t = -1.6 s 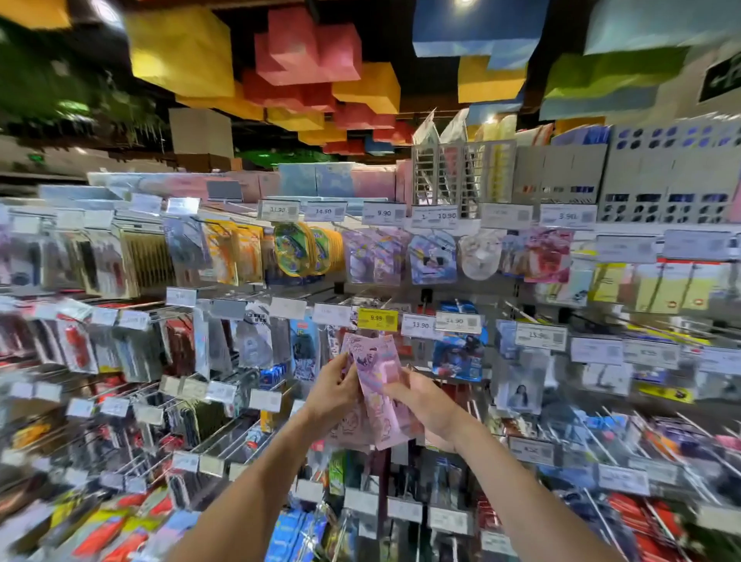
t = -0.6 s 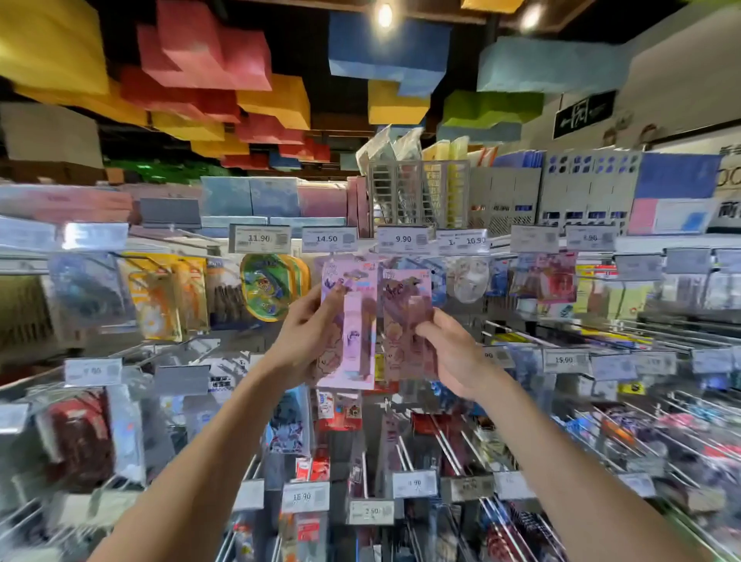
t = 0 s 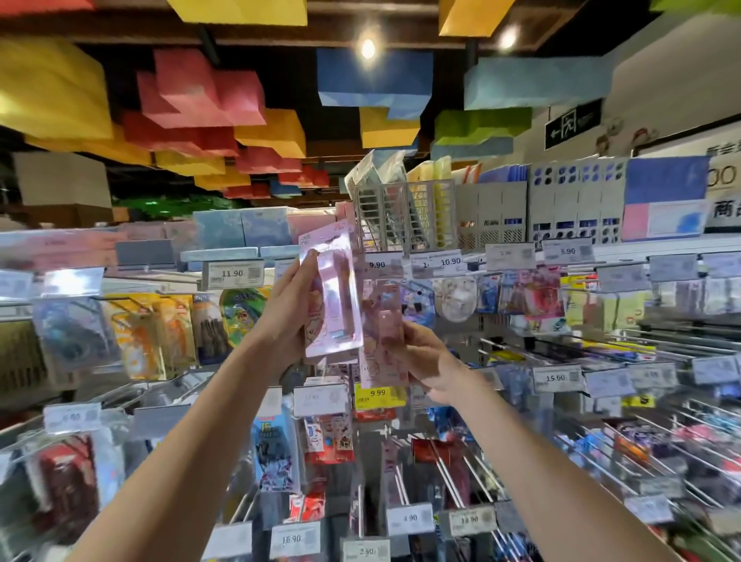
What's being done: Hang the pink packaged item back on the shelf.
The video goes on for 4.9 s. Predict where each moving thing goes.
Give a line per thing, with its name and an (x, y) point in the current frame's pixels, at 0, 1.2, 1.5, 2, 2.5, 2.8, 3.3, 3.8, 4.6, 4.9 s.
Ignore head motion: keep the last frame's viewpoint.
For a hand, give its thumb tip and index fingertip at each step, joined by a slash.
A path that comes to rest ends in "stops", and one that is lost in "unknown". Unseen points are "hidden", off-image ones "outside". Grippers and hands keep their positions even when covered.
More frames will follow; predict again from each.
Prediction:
pink blister package: (331, 290) (357, 349) (379, 336) (377, 327) (369, 318) (369, 309) (369, 309) hidden hidden hidden
purple-pink rainbow blister package: hidden hidden (341, 366) (326, 351) (324, 349) (328, 349) (345, 353) (355, 356) (366, 329) (367, 328)
left hand: (318, 247)/(329, 278) (347, 315)/(349, 337) (345, 343)/(350, 300) (326, 349)/(305, 301) (326, 343)/(292, 301) (332, 351)/(307, 307) (345, 347)/(340, 315) (349, 339)/(350, 332) (359, 318)/(361, 310) (364, 312)/(360, 306)
right hand: (379, 341)/(371, 333) (352, 347)/(363, 361) (368, 344)/(375, 336) (371, 331)/(374, 325) (363, 321)/(368, 325) (379, 314)/(384, 324) (353, 354)/(360, 353) (364, 357)/(370, 358) (376, 333)/(382, 329) (375, 329)/(380, 325)

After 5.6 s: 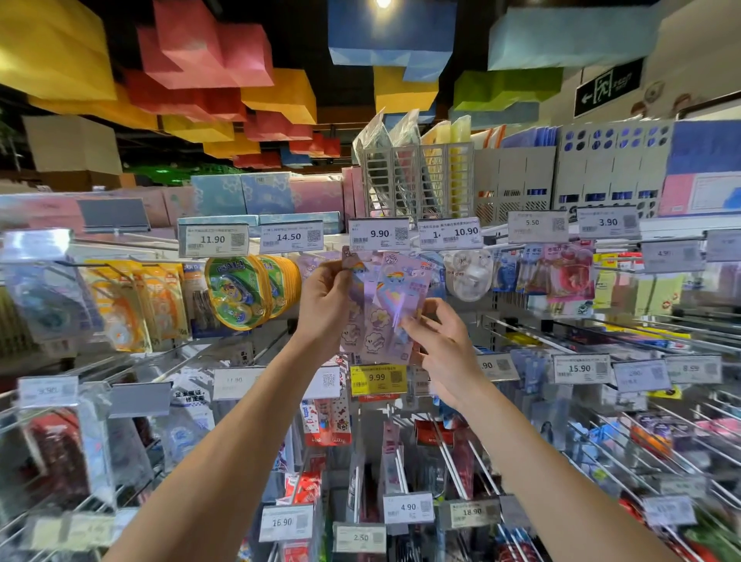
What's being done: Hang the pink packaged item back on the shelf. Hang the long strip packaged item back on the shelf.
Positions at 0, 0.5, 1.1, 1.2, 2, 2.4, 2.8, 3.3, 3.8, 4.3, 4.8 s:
purple-pink rainbow blister package: (396, 311) (383, 310) (370, 297) (370, 298) (365, 292) stops
pink blister package: (354, 307) (344, 304) (324, 285) (321, 283) (303, 300) hidden hidden hidden hidden hidden hidden
left hand: (344, 275)/(356, 275) (343, 275)/(354, 276) (333, 282)/(336, 282) (335, 290)/(336, 287) (450, 413)/(453, 395) outside unknown
right hand: (402, 321)/(405, 313) (390, 311)/(395, 301) (372, 291)/(378, 294) (377, 296)/(382, 296) (475, 410)/(481, 389) outside unknown

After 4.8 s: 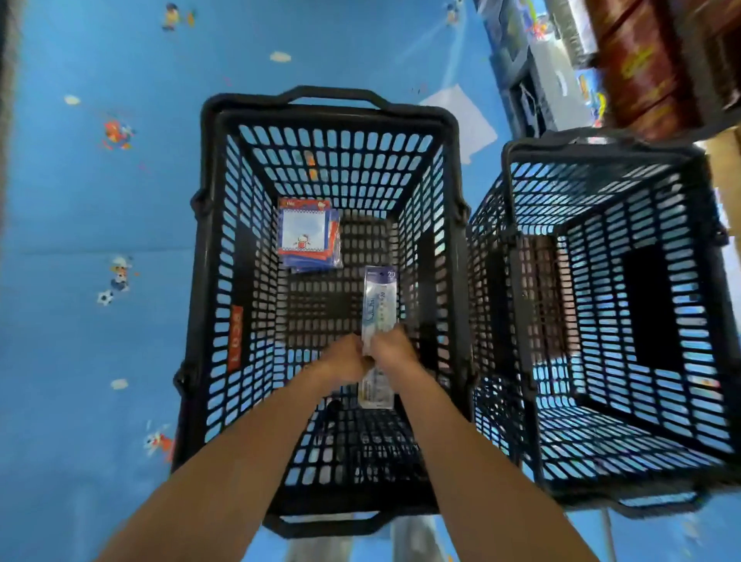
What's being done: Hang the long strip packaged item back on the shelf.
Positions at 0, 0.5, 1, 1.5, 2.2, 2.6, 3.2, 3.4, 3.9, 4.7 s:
long packaged ruler: (379, 336) (372, 337) (351, 343) (385, 307) outside hidden hidden hidden hidden hidden
left hand: (365, 362)/(368, 367) (360, 355)/(365, 345) (355, 350)/(365, 338) (399, 321)/(409, 317) outside unknown
right hand: (377, 337)/(389, 329) (372, 341)/(376, 348) (362, 350)/(354, 349) (405, 336)/(390, 322) outside unknown

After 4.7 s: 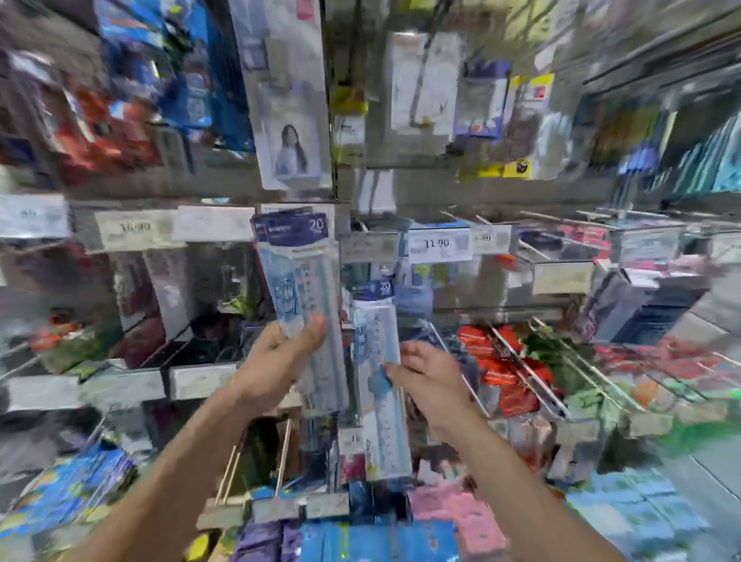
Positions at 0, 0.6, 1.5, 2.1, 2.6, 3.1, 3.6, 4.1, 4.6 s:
long packaged ruler: (380, 380) (378, 358) (368, 323) (366, 309) (366, 309) (366, 309) hidden hidden hidden
long packaged ruler: (307, 311) (326, 320) (327, 318) (333, 326) (402, 349) (384, 349) (377, 353) (370, 334) (372, 352)
long packaged ruler: hidden hidden hidden hidden (316, 313) (314, 311) (310, 293) (313, 292) (318, 308)
left hand: (323, 318)/(321, 349) (341, 293)/(351, 281) (342, 295)/(348, 275) (346, 298)/(359, 295) (338, 306)/(340, 265) (337, 295)/(331, 268) (327, 277)/(335, 269) (333, 280)/(335, 267) (345, 299)/(346, 280)
right hand: (384, 372)/(389, 361) (381, 345)/(389, 336) (368, 298)/(380, 298) (346, 332)/(349, 318) (400, 357)/(402, 353) (392, 348)/(395, 348) (383, 341)/(386, 344) (389, 324)/(394, 311) (345, 342)/(350, 338)

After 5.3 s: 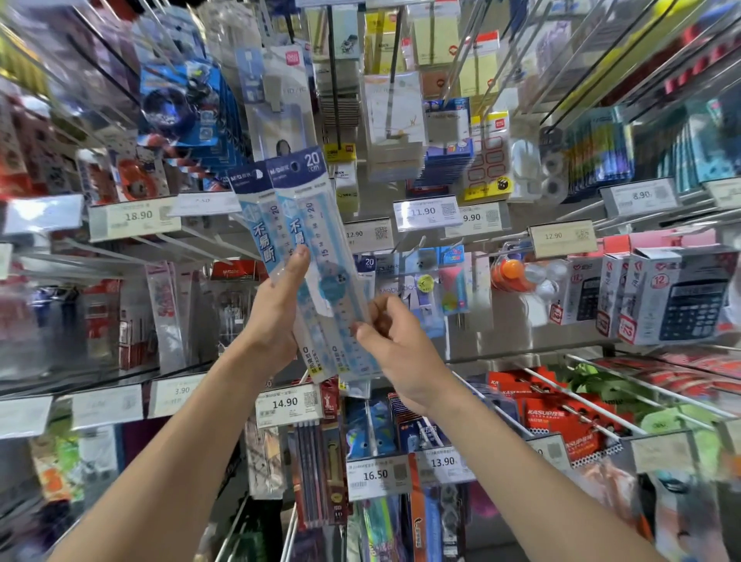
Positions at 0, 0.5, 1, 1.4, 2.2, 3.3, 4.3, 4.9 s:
long packaged ruler: (328, 267) (388, 353) (398, 335) (400, 329) (373, 332) (356, 293) hidden hidden
long packaged ruler: (278, 272) (295, 266) (295, 262) (300, 265) (305, 272) (362, 360) (375, 335) (351, 297)
left hand: (315, 245)/(330, 254) (317, 243)/(334, 258) (335, 241)/(337, 246) (333, 248)/(334, 244) (331, 263)/(342, 261) (302, 238)/(327, 239) (311, 248)/(327, 239) (298, 327)/(302, 323)
right hand: (352, 325)/(363, 324) (426, 389)/(427, 373) (438, 362)/(430, 355) (435, 351)/(426, 346) (386, 364)/(393, 362) (382, 398)/(391, 388) (390, 347)/(392, 351) (329, 343)/(326, 343)

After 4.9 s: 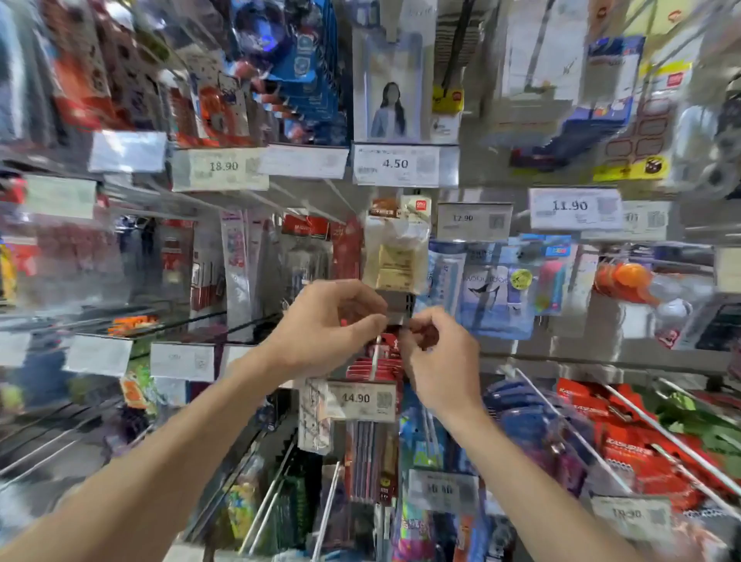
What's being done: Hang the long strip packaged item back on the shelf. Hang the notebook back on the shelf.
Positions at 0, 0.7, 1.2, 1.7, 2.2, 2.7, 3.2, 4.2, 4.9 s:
left hand: (380, 317)/(385, 313) outside unknown
right hand: (407, 337)/(406, 338) outside unknown

